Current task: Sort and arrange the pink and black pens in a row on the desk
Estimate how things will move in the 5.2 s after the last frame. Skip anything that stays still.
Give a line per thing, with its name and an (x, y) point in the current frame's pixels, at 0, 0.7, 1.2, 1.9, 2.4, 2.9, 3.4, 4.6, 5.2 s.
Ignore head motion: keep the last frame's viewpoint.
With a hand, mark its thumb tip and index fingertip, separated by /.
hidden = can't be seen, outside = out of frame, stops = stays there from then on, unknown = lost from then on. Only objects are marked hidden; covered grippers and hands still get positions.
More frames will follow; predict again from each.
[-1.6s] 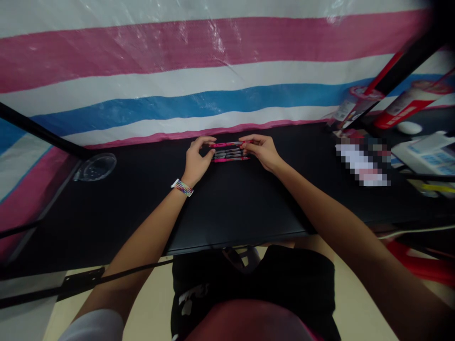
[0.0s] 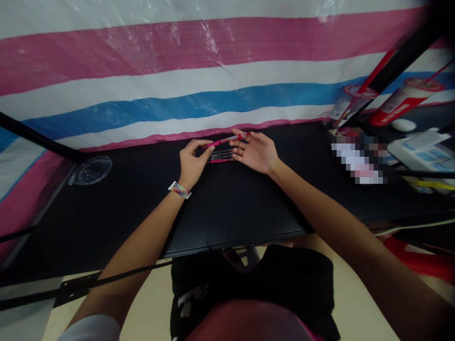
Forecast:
pink pen: (226, 140) (225, 140) (227, 140) (225, 141) (225, 147) (225, 150) (227, 148) (224, 165) (225, 165)
pink pen: (225, 160) (225, 160) (225, 160) (225, 160) (225, 160) (225, 160) (225, 160) (224, 185) (224, 160)
bunch of black pens: (223, 154) (223, 154) (223, 154) (223, 154) (223, 154) (223, 154) (223, 154) (223, 175) (226, 172)
left hand: (214, 147)/(213, 143) (214, 147)/(213, 143) (215, 147)/(214, 143) (213, 146)/(213, 142) (208, 150)/(214, 146) (207, 152)/(213, 148) (206, 142)/(208, 136) (211, 184)/(213, 163) (216, 162)/(220, 161)
right hand: (248, 132)/(233, 133) (249, 131)/(233, 129) (249, 132)/(233, 133) (240, 138)/(237, 137) (242, 146)/(233, 148) (242, 149)/(233, 150) (248, 139)/(241, 132) (232, 185)/(233, 185) (232, 157)/(231, 159)

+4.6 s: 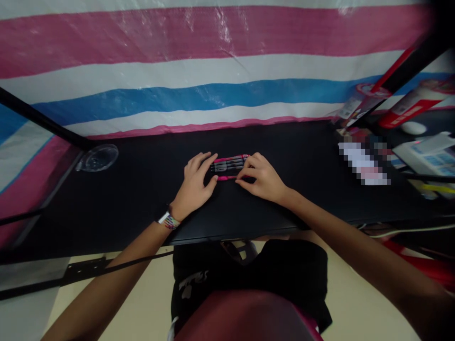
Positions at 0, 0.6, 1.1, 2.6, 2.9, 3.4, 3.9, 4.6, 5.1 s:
pink pen: (230, 178) (232, 153) (233, 144) (229, 144) (229, 142) (232, 137) (232, 143) stops
left hand: (216, 177)/(219, 156) (223, 155)/(226, 154) (225, 147)/(225, 145) (210, 138)/(209, 156) (215, 141)/(212, 146) (211, 141)/(210, 141) (214, 143)/(215, 149) (218, 142)/(217, 136) (216, 142)/(218, 151)
right hand: (237, 179)/(237, 179) (239, 150)/(238, 152) (243, 139)/(243, 138) (244, 144)/(243, 140) (245, 144)/(244, 139) (253, 137)/(253, 132) (247, 142)/(246, 138) stops

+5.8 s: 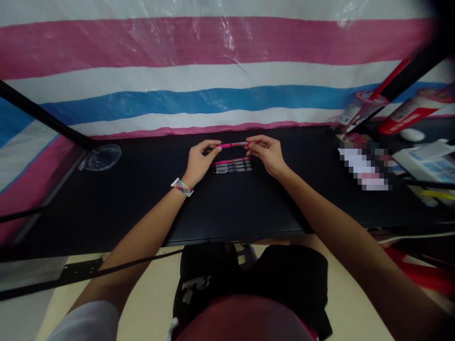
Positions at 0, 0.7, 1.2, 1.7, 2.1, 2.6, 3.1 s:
pink pen: (234, 144) (235, 141) (236, 140) (237, 141) (237, 140) (234, 146) (233, 156)
left hand: (221, 148)/(222, 145) (219, 145)/(220, 141) (221, 145)/(221, 142) (221, 145)/(221, 141) (221, 146)/(221, 142) (221, 150)/(222, 145) (221, 156)/(223, 157)
right hand: (248, 144)/(248, 141) (257, 139)/(242, 139) (259, 134)/(244, 134) (258, 136)/(242, 135) (258, 135)/(245, 134) (247, 144)/(245, 144) (247, 155)/(240, 156)

